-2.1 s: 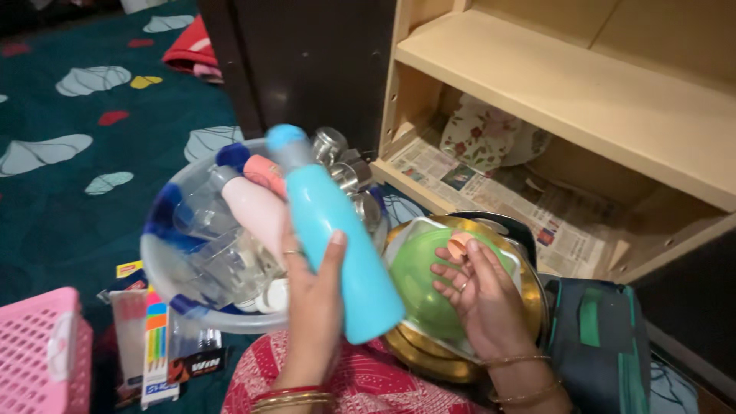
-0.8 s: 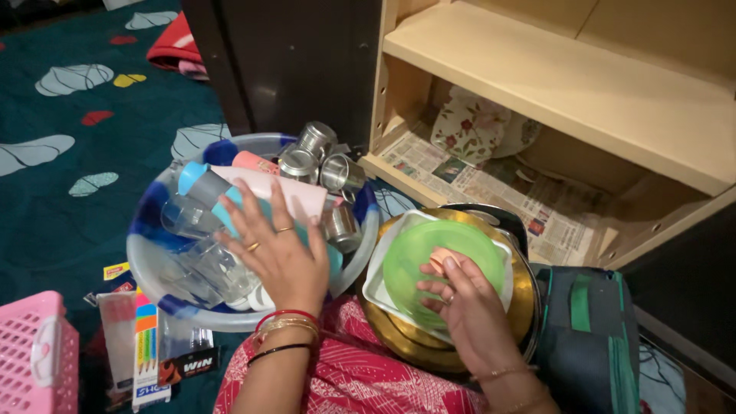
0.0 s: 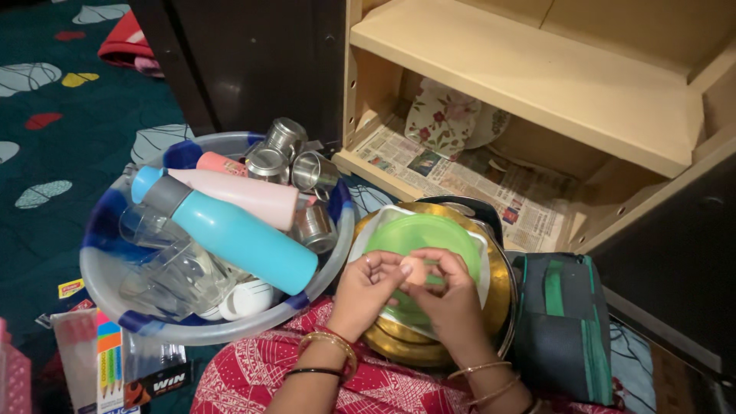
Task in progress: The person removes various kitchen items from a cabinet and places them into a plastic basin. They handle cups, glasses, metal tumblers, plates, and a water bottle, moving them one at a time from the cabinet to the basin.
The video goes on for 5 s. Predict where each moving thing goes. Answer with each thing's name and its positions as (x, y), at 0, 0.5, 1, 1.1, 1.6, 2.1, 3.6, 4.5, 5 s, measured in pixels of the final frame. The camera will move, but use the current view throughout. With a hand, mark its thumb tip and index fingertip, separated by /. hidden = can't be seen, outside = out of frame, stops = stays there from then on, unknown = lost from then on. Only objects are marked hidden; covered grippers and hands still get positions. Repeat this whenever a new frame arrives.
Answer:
small orange cup: (413, 270) (390, 255) (314, 239) (320, 244) stops
stack of square floral plates: (443, 117) (443, 117) (443, 117) (443, 117) (443, 117) (443, 117) (428, 155) (419, 214) (420, 257)
left hand: (403, 269)/(405, 266) (365, 249)/(381, 250) (357, 252)/(370, 246) (362, 247)/(374, 243) (386, 196)/(399, 188) (381, 172)/(390, 170) (367, 172)/(386, 166) (383, 207)/(378, 202) (363, 244)/(367, 236)
right hand: (407, 285)/(413, 258) (389, 271)/(395, 239) (329, 227)/(333, 214) (329, 223)/(332, 210) (425, 176)/(424, 167) (447, 145)/(457, 135) (461, 147)/(467, 154) (468, 211)/(464, 204) (478, 263)/(472, 242)

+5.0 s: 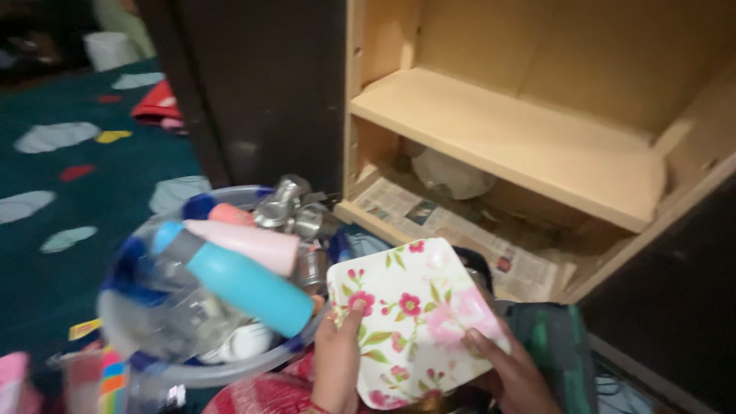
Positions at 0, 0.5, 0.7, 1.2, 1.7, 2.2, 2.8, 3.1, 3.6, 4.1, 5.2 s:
stack of square floral plates: (414, 321) (359, 334) (303, 323) (47, 387) outside outside outside outside stops
left hand: (357, 308)/(361, 299) (296, 336)/(293, 315) (225, 348)/(227, 317) outside outside outside outside outside outside (4, 383)/(101, 301) (361, 213)/(390, 208)
right hand: (472, 331)/(467, 306) (436, 358)/(427, 317) (421, 367)/(399, 317) outside/(173, 385) outside outside outside outside (97, 367)/(82, 333) (253, 300)/(226, 270) (431, 228)/(423, 213)

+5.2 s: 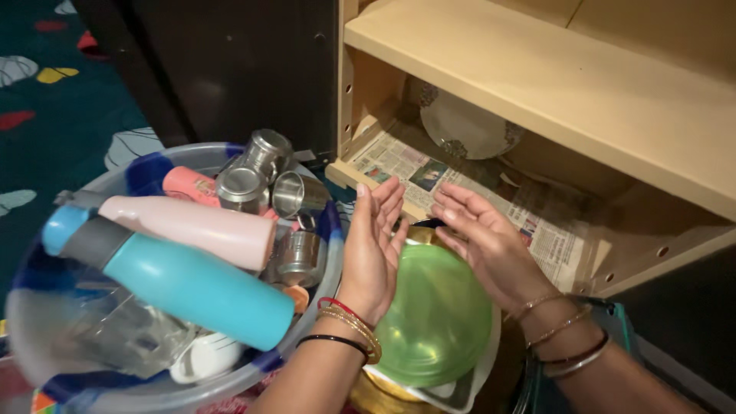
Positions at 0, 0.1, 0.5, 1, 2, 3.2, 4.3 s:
round white plates with gold pattern: (469, 124) (469, 124) (469, 124) (469, 124) (422, 161) (453, 315) outside
left hand: (357, 190)/(396, 179) (361, 181)/(396, 172) (364, 171)/(391, 166) (348, 172)/(379, 164) (347, 185)/(379, 177) (350, 328)/(365, 296) outside
right hand: (452, 210)/(439, 186) (452, 198)/(443, 178) (457, 157)/(472, 143) (485, 124)/(499, 119) (472, 173)/(457, 146) (550, 349)/(524, 313) outside/(62, 366)

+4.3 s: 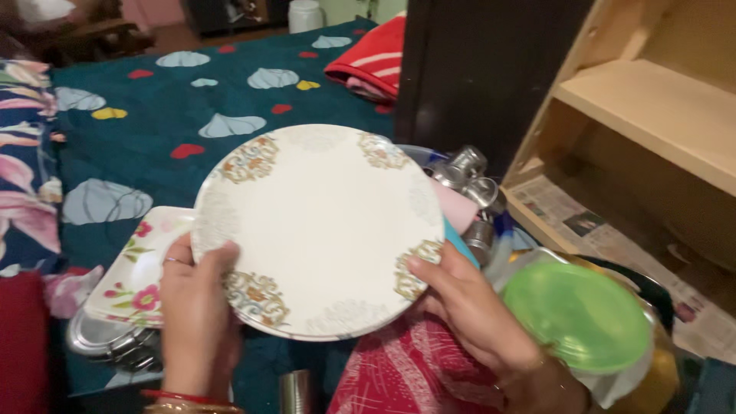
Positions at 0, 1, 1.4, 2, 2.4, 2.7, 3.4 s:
round white plates with gold pattern: (319, 231) (163, 272) (176, 261) (176, 261) (176, 261) (176, 261) hidden
left hand: (234, 247)/(228, 220) (73, 305)/(55, 295) (118, 266)/(38, 250) (329, 194)/(303, 172) (494, 194)/(472, 175) (565, 233)/(546, 217) (588, 234)/(581, 231)
right hand: (412, 257)/(400, 235) (249, 269)/(257, 254) (282, 249)/(308, 207) (458, 183)/(444, 165) (583, 198)/(557, 184) (634, 239)/(615, 228) (686, 274)/(676, 273)

